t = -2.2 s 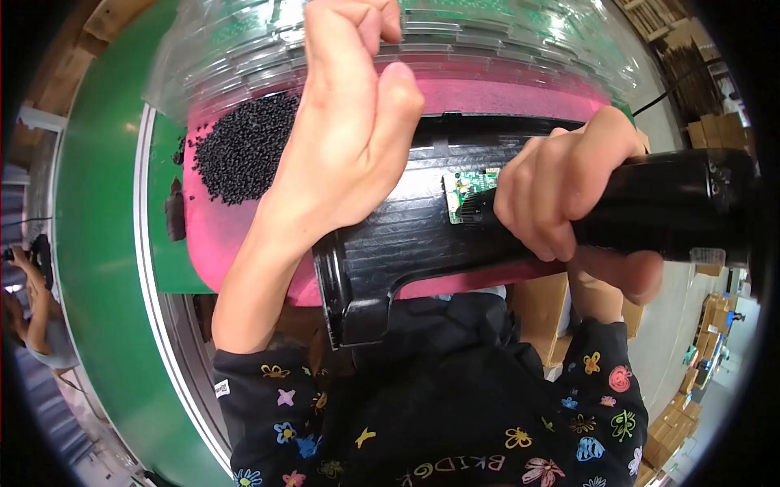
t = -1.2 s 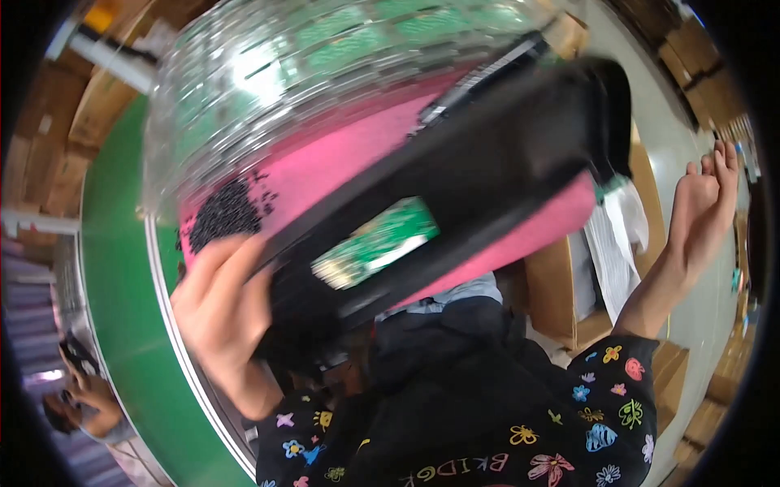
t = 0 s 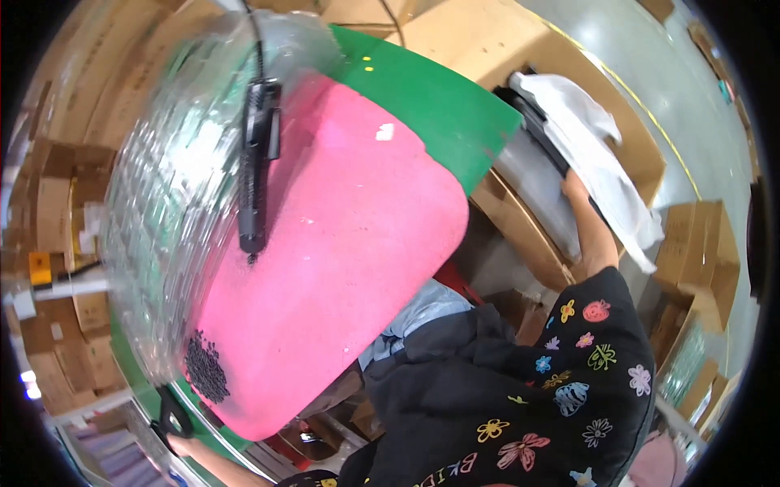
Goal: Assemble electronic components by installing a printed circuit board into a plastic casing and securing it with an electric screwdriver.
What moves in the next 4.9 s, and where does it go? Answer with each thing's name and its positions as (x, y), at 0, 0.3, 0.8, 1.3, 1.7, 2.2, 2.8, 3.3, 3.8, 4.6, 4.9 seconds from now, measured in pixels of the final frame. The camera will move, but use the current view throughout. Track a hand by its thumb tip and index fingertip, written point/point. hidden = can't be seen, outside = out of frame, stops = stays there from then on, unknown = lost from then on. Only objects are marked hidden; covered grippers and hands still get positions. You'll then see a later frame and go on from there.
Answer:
black plastic casing with circuit board: (173, 416) (206, 463) stops
black plastic casing: (551, 149) (569, 152) (625, 78) (387, 275) (364, 281) (366, 284) (374, 274) (356, 271) stops
green circuit board: hidden hidden hidden hidden (154, 82) (154, 82) (198, 55) (108, 165) (225, 331) (299, 317) (296, 318)
left hand: (156, 426)/(159, 427) (155, 373)/(152, 367) (230, 326)/(219, 315) (249, 332)/(229, 309) (241, 318)/(227, 323) (243, 321)/(226, 325) (244, 319)/(230, 320) (215, 322)/(179, 300) (236, 360)/(216, 314) (296, 357)/(267, 328) (293, 357)/(264, 328)
right hand: (569, 180)/(577, 162) (586, 172)/(588, 161) (671, 136)/(673, 121) (368, 211)/(377, 178) (186, 49)/(159, 47) (184, 43)/(145, 51) (225, 32)/(184, 45) (124, 139)/(113, 121) (251, 315)/(183, 315) (335, 308)/(291, 284) (332, 305)/(287, 284)

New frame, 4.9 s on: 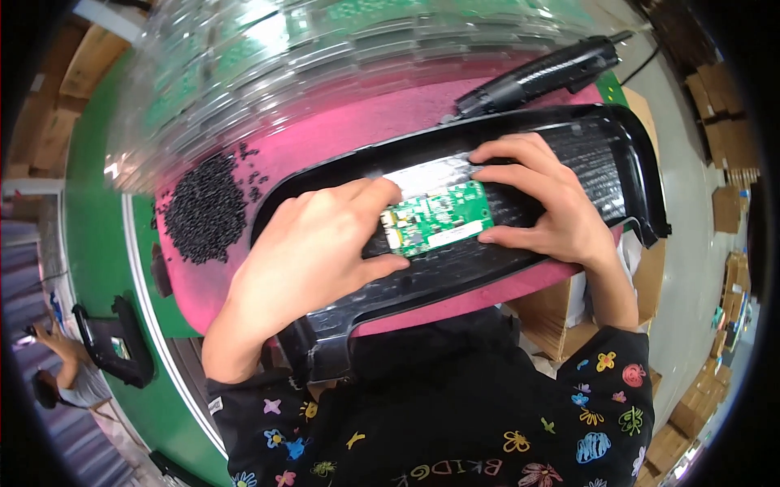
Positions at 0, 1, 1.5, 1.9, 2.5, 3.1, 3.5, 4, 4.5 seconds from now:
black electric screwdriver: (536, 77) (500, 23) (524, 96) (478, 79) (525, 47) (494, 25) (473, 25) (485, 74) (374, 36)
green circuit board: (436, 218) (411, 188) (411, 188) (411, 188) (428, 184) (436, 188) (434, 192) (429, 197) (429, 197)
small black screws: hidden hidden (379, 142) (385, 147) hidden hidden hidden (378, 140) (333, 131)
left hand: (390, 262)/(393, 201) (256, 151)/(256, 142) (361, 143)/(367, 131) (382, 159)/(379, 139) (372, 158)/(385, 146) (351, 177)/(386, 161) (343, 176)/(376, 162) (367, 143)/(373, 125) (329, 131)/(341, 112)
right hand: (493, 232)/(484, 175) outside unknown

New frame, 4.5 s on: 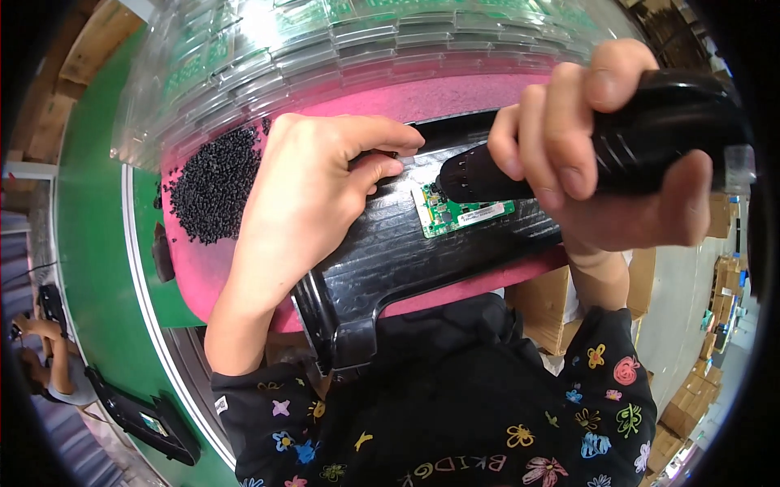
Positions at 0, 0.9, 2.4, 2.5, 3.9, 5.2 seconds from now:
black electric screwdriver: (597, 149) (523, 123) (531, 213) (528, 214) (613, 225) (631, 176)
small black screws: (400, 156) hidden hidden hidden (474, 225) hidden
left hand: (393, 155)/(410, 132) (372, 184)/(364, 176) (358, 184)/(364, 173) (362, 184)/(365, 174) (467, 231)/(469, 197) (375, 126)/(356, 77)
right hand: (719, 229)/(614, 93) (606, 222)/(428, 92) (611, 355)/(500, 186) (611, 355)/(497, 183) (708, 288)/(706, 185) (699, 208)/(633, 137)

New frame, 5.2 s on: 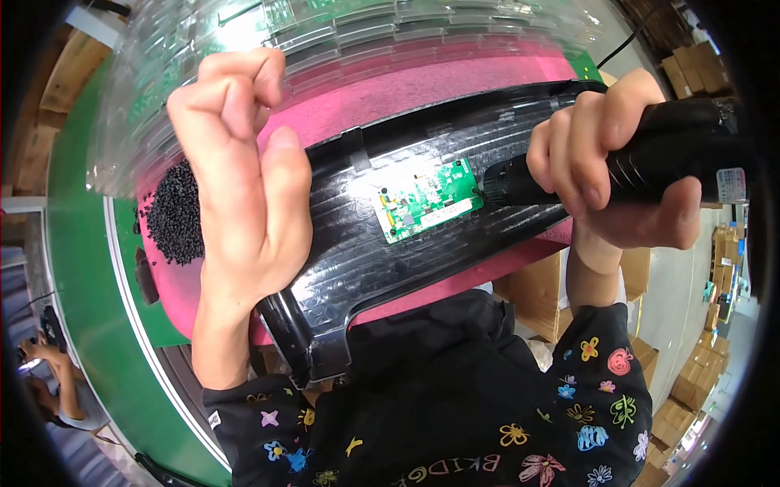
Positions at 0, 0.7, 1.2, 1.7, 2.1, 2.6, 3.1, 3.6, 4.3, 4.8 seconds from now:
black electric screwdriver: (615, 161) (596, 54) (610, 88) stops
black plastic casing: (429, 207) (437, 220) hidden hidden (85, 437) outside stops
black plastic casing: hidden hidden (625, 210) (579, 173) (583, 170) (583, 205) (625, 203) (686, 201) (500, 241) (489, 261)
green circuit board: (428, 198) (437, 221) (90, 286) (101, 376) (114, 416) (130, 453) stops
white foam wrapping sheet: hidden (639, 319) (638, 268) (611, 248) stops
left hand: (291, 138)/(255, 89) (360, 198)/(346, 180) (103, 422)/(82, 398) (287, 242)/(190, 175) unknown
right hand: (706, 200)/(613, 111) (691, 104)/(650, 66) (644, 216)/(657, 214) (553, 243)/(566, 243) (575, 245)/(587, 241) (567, 236)/(581, 232) (606, 146)/(616, 153) (666, 277)/(675, 274) outside outside

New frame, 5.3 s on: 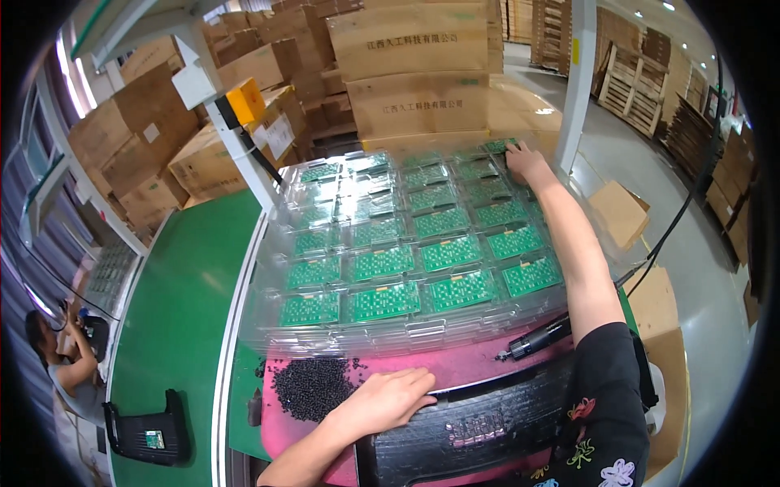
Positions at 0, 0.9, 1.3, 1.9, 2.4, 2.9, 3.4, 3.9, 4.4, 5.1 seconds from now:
black electric screwdriver: (542, 337) (542, 337) (542, 337) (542, 337) (542, 337) (542, 337) (559, 305) (575, 407) (560, 444) (567, 440)
green circuit board: (500, 146) (435, 369) (473, 421) (473, 424) (470, 424) (463, 426) stops
left hand: (437, 401)/(421, 390) (435, 404)/(439, 354) (441, 426)/(456, 376) (437, 445)/(446, 411) (433, 446)/(442, 413) (368, 374)/(368, 361) (351, 370)/(356, 362) (432, 410)/(440, 405) (433, 420)/(445, 415) (440, 407)/(445, 398)
right hand: (518, 171)/(508, 154) (492, 424)/(471, 362) (507, 426)/(509, 388) (504, 431)/(500, 399) (504, 430)/(499, 398) (613, 312)/(624, 278) (570, 299)/(580, 265) (656, 427)/(622, 390) outside/(612, 445) outside/(609, 444)

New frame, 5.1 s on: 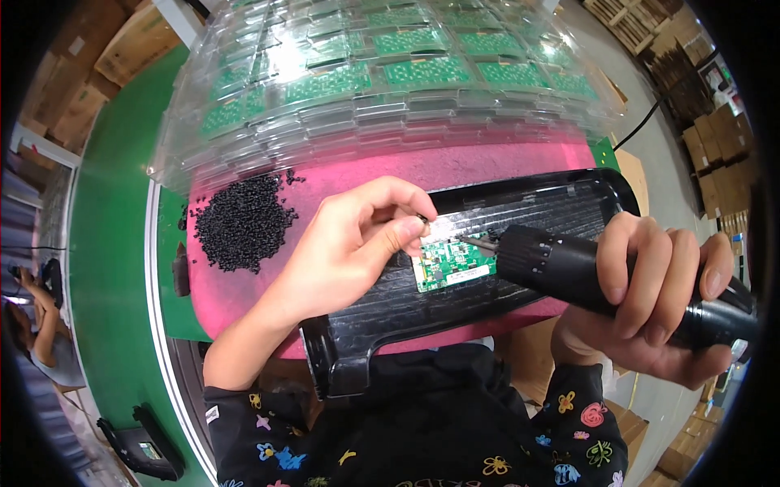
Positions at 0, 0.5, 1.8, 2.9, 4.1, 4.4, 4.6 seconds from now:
black electric screwdriver: (615, 280) (611, 211) (572, 279) (502, 196) (575, 314) (584, 304) (604, 266)
small black screws: (423, 220) (426, 270) (434, 252) hidden (445, 258) (460, 267) hidden
left hand: (425, 232)/(428, 220) (417, 278)/(423, 267) (437, 263)/(438, 246) (395, 220)/(406, 204) (442, 261)/(451, 240) (444, 265)/(451, 247) (430, 244)/(434, 226)
right hand: (707, 378)/(711, 275) (654, 219)/(598, 171) (675, 360)/(661, 267) (506, 247)/(458, 187) (660, 418)/(678, 318) (676, 372)/(661, 276) (676, 293)/(631, 228)

